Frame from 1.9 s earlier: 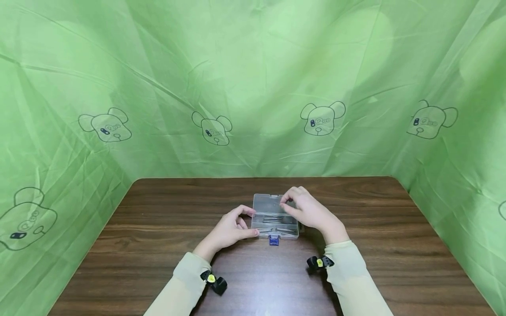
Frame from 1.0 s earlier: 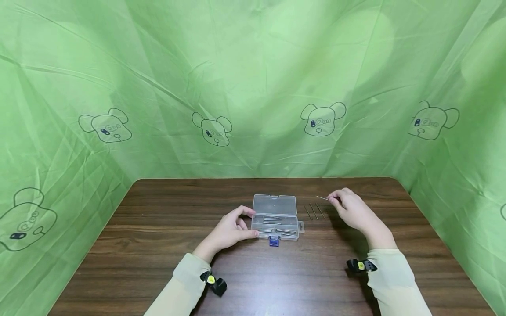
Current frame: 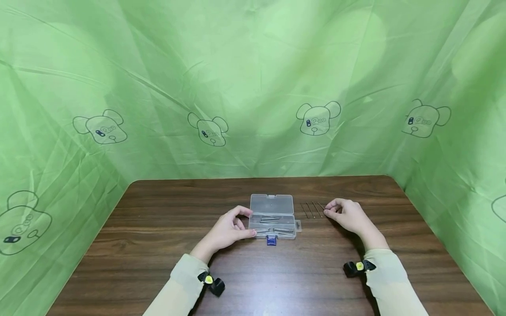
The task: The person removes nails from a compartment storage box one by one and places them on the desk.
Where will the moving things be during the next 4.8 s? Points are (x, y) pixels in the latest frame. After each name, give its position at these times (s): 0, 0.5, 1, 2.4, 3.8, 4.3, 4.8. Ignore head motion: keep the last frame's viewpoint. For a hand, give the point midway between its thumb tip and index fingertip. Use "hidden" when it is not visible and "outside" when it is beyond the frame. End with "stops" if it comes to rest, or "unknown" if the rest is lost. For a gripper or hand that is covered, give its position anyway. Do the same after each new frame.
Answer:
right hand: (326, 212) (326, 213) (326, 211) (275, 209) (270, 224) stops

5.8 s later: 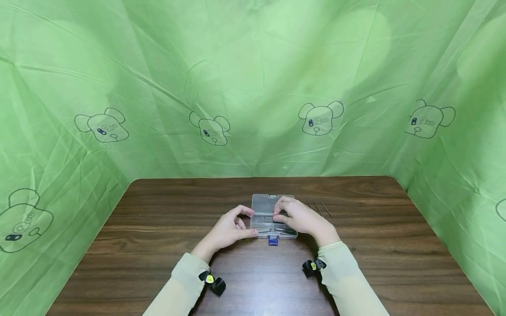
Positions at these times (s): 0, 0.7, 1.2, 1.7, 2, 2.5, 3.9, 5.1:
thin metal nail: (273, 218) (275, 212) (299, 199) (332, 195) (332, 204) (332, 208) hidden (334, 210)
right hand: (275, 220) (278, 215) (302, 202) (335, 198) (336, 207) (336, 211) (287, 216) (274, 223)

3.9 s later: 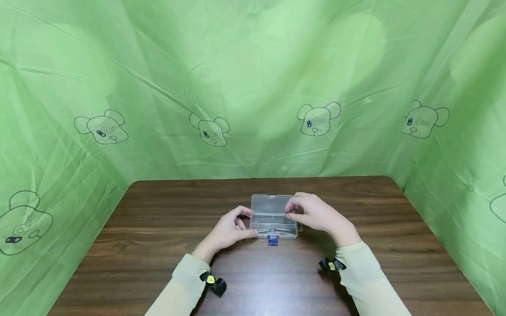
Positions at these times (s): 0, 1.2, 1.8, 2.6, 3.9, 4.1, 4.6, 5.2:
thin metal nail: hidden hidden hidden (272, 219) (298, 197) (314, 193) (340, 195) (340, 205)
right hand: (286, 216) (274, 223) (275, 223) (274, 224) (304, 201) (320, 198) (345, 202) (344, 212)

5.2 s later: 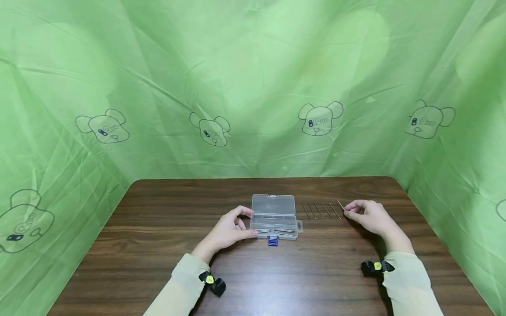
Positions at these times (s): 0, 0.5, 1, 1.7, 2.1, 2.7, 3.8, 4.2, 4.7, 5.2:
right hand: (345, 213) (344, 215) (344, 215) (342, 209) (315, 209) (273, 212) (269, 223) stops

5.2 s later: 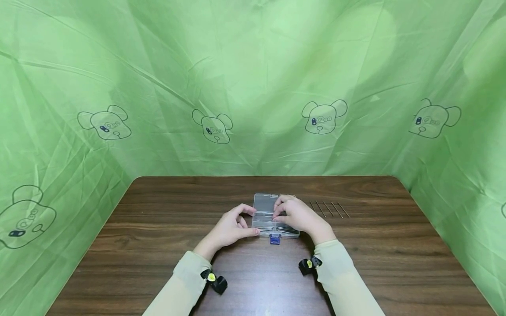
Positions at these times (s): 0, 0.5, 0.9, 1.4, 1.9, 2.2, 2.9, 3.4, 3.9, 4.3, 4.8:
thin metal nail: hidden (273, 216) (275, 210) (296, 200) (332, 193) (347, 194) (350, 208) stops
right hand: (273, 223) (274, 219) (277, 213) (299, 204) (334, 197) (349, 198) (353, 212) (353, 212) (353, 211) (351, 206) (316, 204)

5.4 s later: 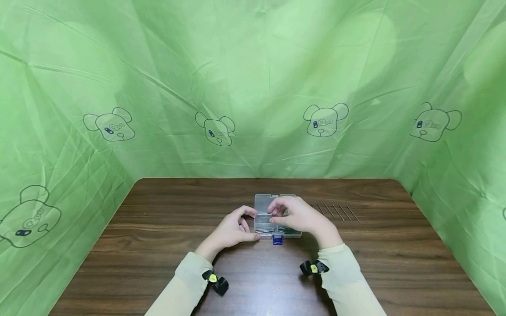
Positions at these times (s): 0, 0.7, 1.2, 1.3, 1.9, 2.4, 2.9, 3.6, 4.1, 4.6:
thin metal nail: hidden hidden hidden hidden hidden (261, 230) (260, 216) (274, 204) (309, 204) (340, 200)
right hand: (269, 219) (262, 232) (260, 233) (260, 233) (261, 233) (261, 232) (258, 219) (273, 208) (309, 208) (342, 202)

